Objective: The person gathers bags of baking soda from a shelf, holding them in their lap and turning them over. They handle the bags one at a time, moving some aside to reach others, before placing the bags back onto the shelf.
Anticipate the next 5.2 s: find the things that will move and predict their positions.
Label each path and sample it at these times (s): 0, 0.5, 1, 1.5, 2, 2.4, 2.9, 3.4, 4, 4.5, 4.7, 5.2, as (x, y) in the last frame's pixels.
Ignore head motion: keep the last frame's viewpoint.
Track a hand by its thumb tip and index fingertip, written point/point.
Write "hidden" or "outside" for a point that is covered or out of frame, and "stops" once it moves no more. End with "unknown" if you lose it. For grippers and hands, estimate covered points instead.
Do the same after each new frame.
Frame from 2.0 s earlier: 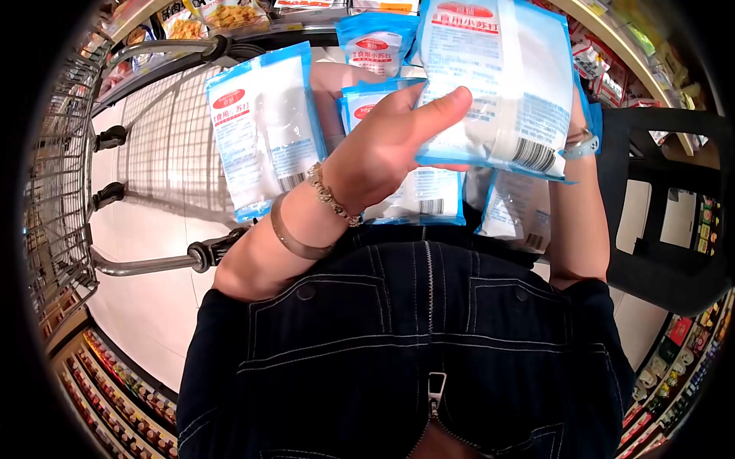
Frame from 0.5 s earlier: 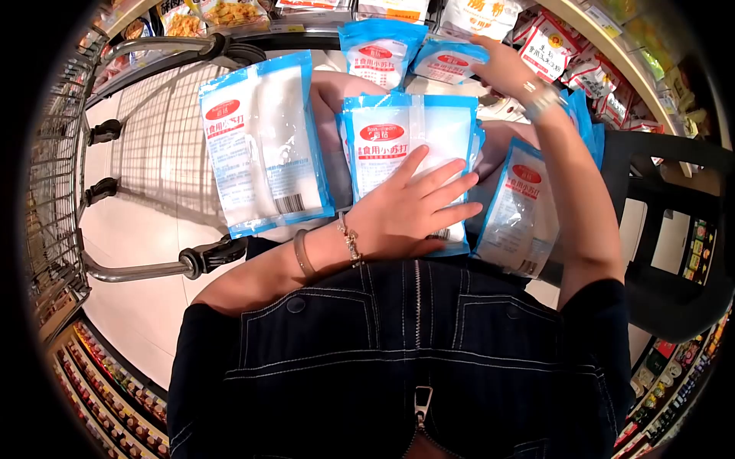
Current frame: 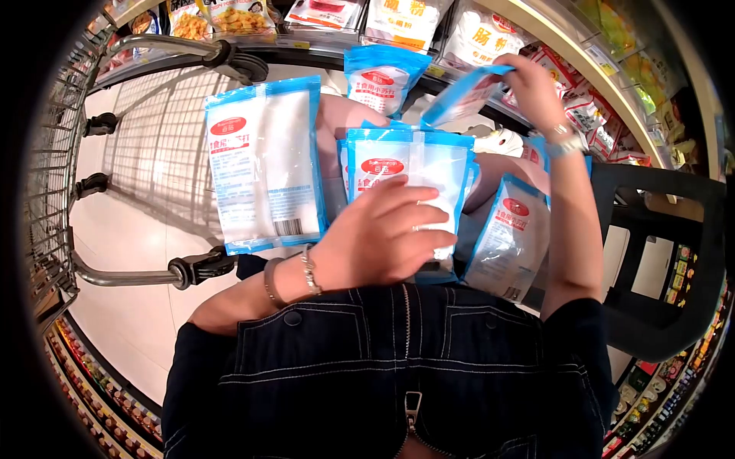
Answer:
blue and white baking soda bag: (408, 195) (408, 240) (408, 240) hidden hidden hidden hidden hidden hidden hidden hidden hidden
blue and white baking soda bag: (465, 96) (566, 151) (499, 157) (415, 202) (406, 202) (407, 190) (406, 215) (406, 215) (406, 215) hidden hidden hidden
blue and white baking soda bag: (382, 80) (382, 80) (382, 80) (382, 80) (382, 80) (373, 79) (419, 38) (528, 176) (486, 177) (414, 207) (413, 203) (419, 196)
blue and white baking soda bag: hidden hidden hidden hidden hidden hidden (380, 76) (380, 76) (380, 76) (380, 76) (380, 76) (395, 77)
left hand: (424, 254)/(442, 241) (454, 181)/(472, 114) (464, 168)/(486, 155) (384, 260)/(367, 208) (415, 284)/(453, 231) (414, 263)/(445, 225) (400, 248)/(429, 236) (455, 162)/(462, 130) (448, 212)/(446, 185) (356, 265)/(349, 218) (415, 282)/(455, 264) (416, 279)/(460, 263)
right hand: (508, 73)/(493, 65) (610, 147)/(586, 100) (561, 108)/(501, 79) (449, 238)/(491, 165) (480, 130)/(482, 99) (396, 64)/(400, 51) (475, 29)/(471, 21) (589, 116)/(551, 73) (551, 93)/(496, 73) (466, 190)/(477, 145) (428, 78)/(430, 59) (407, 62)/(419, 60)

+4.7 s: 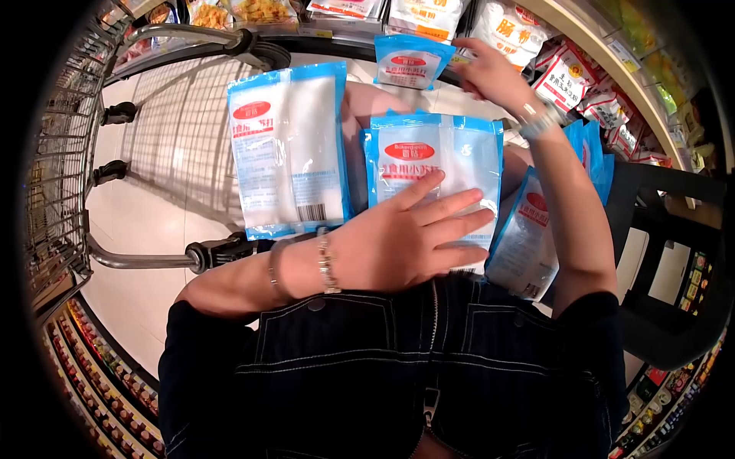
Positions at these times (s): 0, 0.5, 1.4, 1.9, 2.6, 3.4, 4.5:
blue and white baking soda bag: (439, 189) (445, 182) (459, 277) (459, 277) hidden hidden hidden
blue and white baking soda bag: (411, 63) (420, 65) (570, 169) (509, 170) (468, 216) hidden (477, 222)
blue and white baking soda bag: hidden hidden hidden hidden hidden (559, 246) (565, 269)
left hand: (437, 270)/(479, 253) (438, 268)/(484, 253) (549, 201)/(548, 170) (467, 237)/(472, 197) (462, 300)/(475, 260) unknown
right hand: (454, 66)/(455, 48) (431, 50)/(444, 49) (604, 85)/(584, 54) (588, 98)/(535, 78) (609, 215)/(620, 198) (565, 210)/(566, 193) (575, 279)/(577, 278)

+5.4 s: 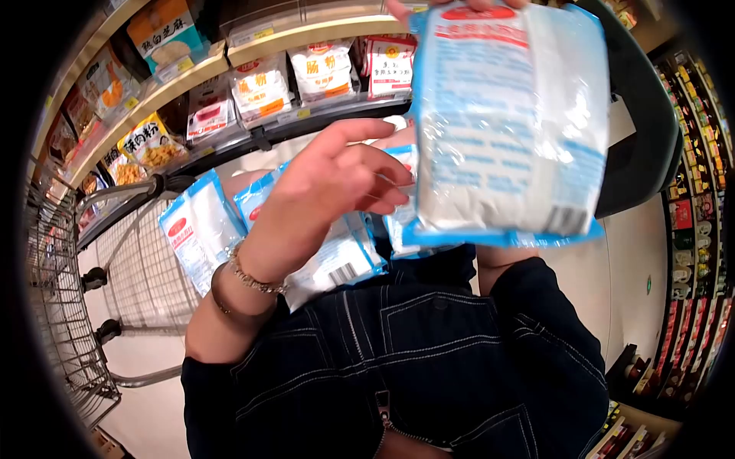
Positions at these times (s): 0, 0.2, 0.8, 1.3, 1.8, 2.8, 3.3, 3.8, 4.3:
blue and white baking soda bag: (509, 124) (459, 116) (453, 119) (393, 136) (418, 156) (426, 195) (432, 193) stops
blue and white baking soda bag: hidden hidden hidden (493, 128) (546, 195) (521, 189) (505, 184) (427, 128) (594, 55)
left hand: (369, 170)/(391, 130) (385, 180)/(390, 141) (410, 167)/(415, 156) (342, 172)/(350, 129) (409, 177)/(403, 156) (408, 232)/(398, 221) (461, 217)/(436, 178) (424, 212)/(420, 168) (401, 206)/(391, 160)
right hand: (486, 30)/(464, 21) (442, 38)/(417, 31) (420, 40)/(395, 34) (473, 52)/(444, 36) (574, 148)/(563, 136) (546, 141)/(537, 129) (522, 129)/(511, 115) (448, 214)/(437, 169) (614, 112)/(611, 84)

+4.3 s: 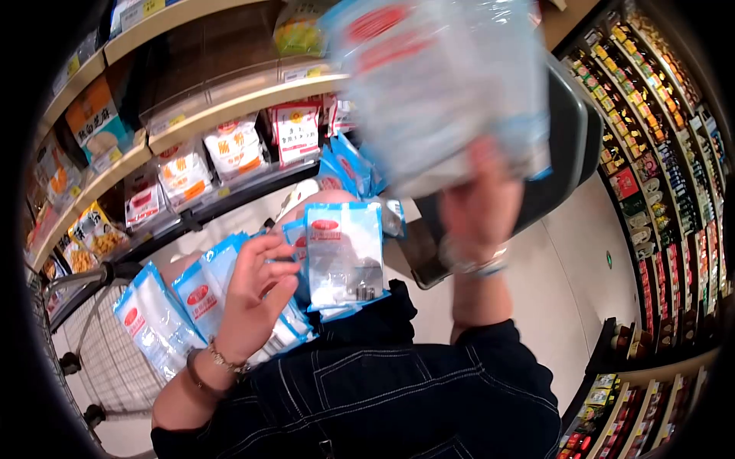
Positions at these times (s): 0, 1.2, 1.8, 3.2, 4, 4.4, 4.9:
blue and white baking soda bag: (442, 92) (529, 56) (529, 56) (529, 56) hidden hidden hidden
blue and white baking soda bag: hidden (373, 154) (370, 158) (273, 210) (264, 248) (231, 281) (130, 333)
blue and white baking soda bag: hidden hidden hidden (297, 290) hidden hidden (270, 251)
left hand: (295, 283)/(279, 244) (198, 299)/(198, 284) (193, 295)/(194, 284) (247, 261)/(271, 237) (226, 364)/(238, 320) (211, 385)/(208, 350) (141, 374)/(129, 339)
right hand: (477, 143)/(476, 111) (381, 165)/(383, 149) (380, 161)/(384, 162) (286, 138)/(239, 147) (368, 276)/(343, 256) (315, 283)/(305, 269) (304, 267)/(289, 243)

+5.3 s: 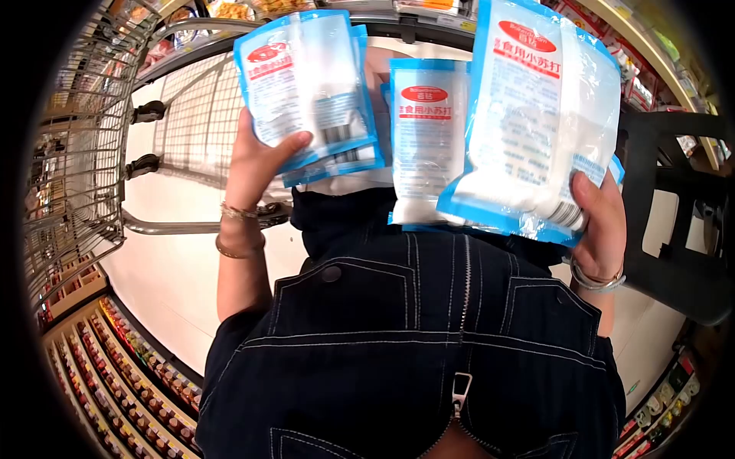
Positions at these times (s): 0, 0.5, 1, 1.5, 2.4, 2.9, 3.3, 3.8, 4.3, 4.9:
blue and white baking soda bag: (308, 90) (305, 84) (326, 92) (329, 131) (352, 149) (357, 134) (345, 141) stops
blue and white baking soda bag: (537, 124) (468, 150) (462, 151) stops
blue and white baking soda bag: hidden hidden hidden hidden hidden (588, 182) (600, 182) (687, 253) (676, 212) (671, 178)
left hand: (307, 134)/(272, 101) (323, 128)/(278, 76) (359, 139)/(339, 83) (367, 185)/(347, 133) (354, 104)/(336, 88) (347, 86)/(345, 46) (324, 49)/(331, 11) (506, 79)/(532, 40) (655, 201)/(662, 154) (672, 191)/(655, 179)
right hand: (579, 173)/(560, 135) (507, 176)/(516, 136) (500, 177)/(519, 131) (603, 151)/(594, 117) (577, 181)/(580, 162) (572, 176)/(583, 167) (614, 204)/(620, 197) unknown

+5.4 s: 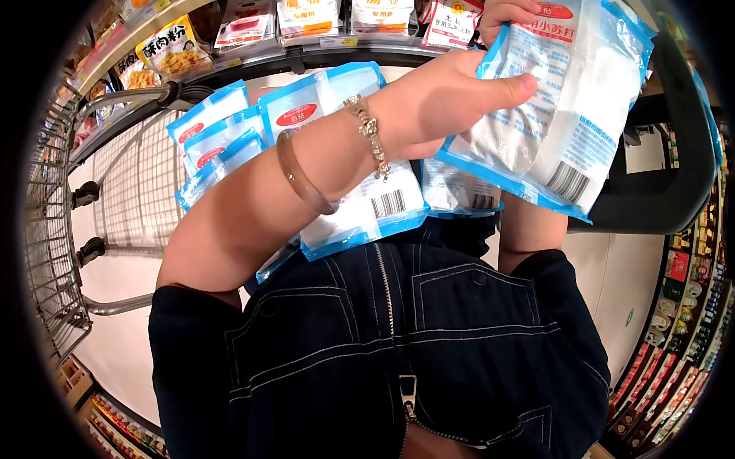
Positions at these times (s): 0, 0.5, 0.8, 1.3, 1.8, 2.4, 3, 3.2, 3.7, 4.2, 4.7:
blue and white baking soda bag: (557, 103) (487, 94) (293, 100) (349, 110) (490, 138) (463, 155) (463, 155) (463, 155) (463, 155) (463, 155) hidden
blue and white baking soda bag: hidden (618, 46) (622, 95) (614, 142) (556, 163) (517, 159) (630, 155) (614, 145) (579, 141) (299, 107) (202, 217)
left hand: (540, 89)/(534, 85) (417, 74)/(409, 67) (155, 74)/(192, 47) (247, 64)/(279, 43) (485, 111)/(474, 94) (442, 118)/(457, 93) (511, 158)/(516, 152) (503, 169)/(509, 167) (547, 177)/(531, 134) (281, 149)/(296, 76) (188, 257)/(176, 209)
right hand: (589, 39)/(581, 33) (593, 37)/(586, 31) (610, 81)/(603, 76) (601, 104)/(598, 104) (533, 159)/(517, 156) (537, 157)/(519, 149) (613, 117)/(616, 137) (593, 95)/(600, 115) (546, 85)/(519, 95) (442, 78)/(407, 48) (258, 194)/(252, 143)

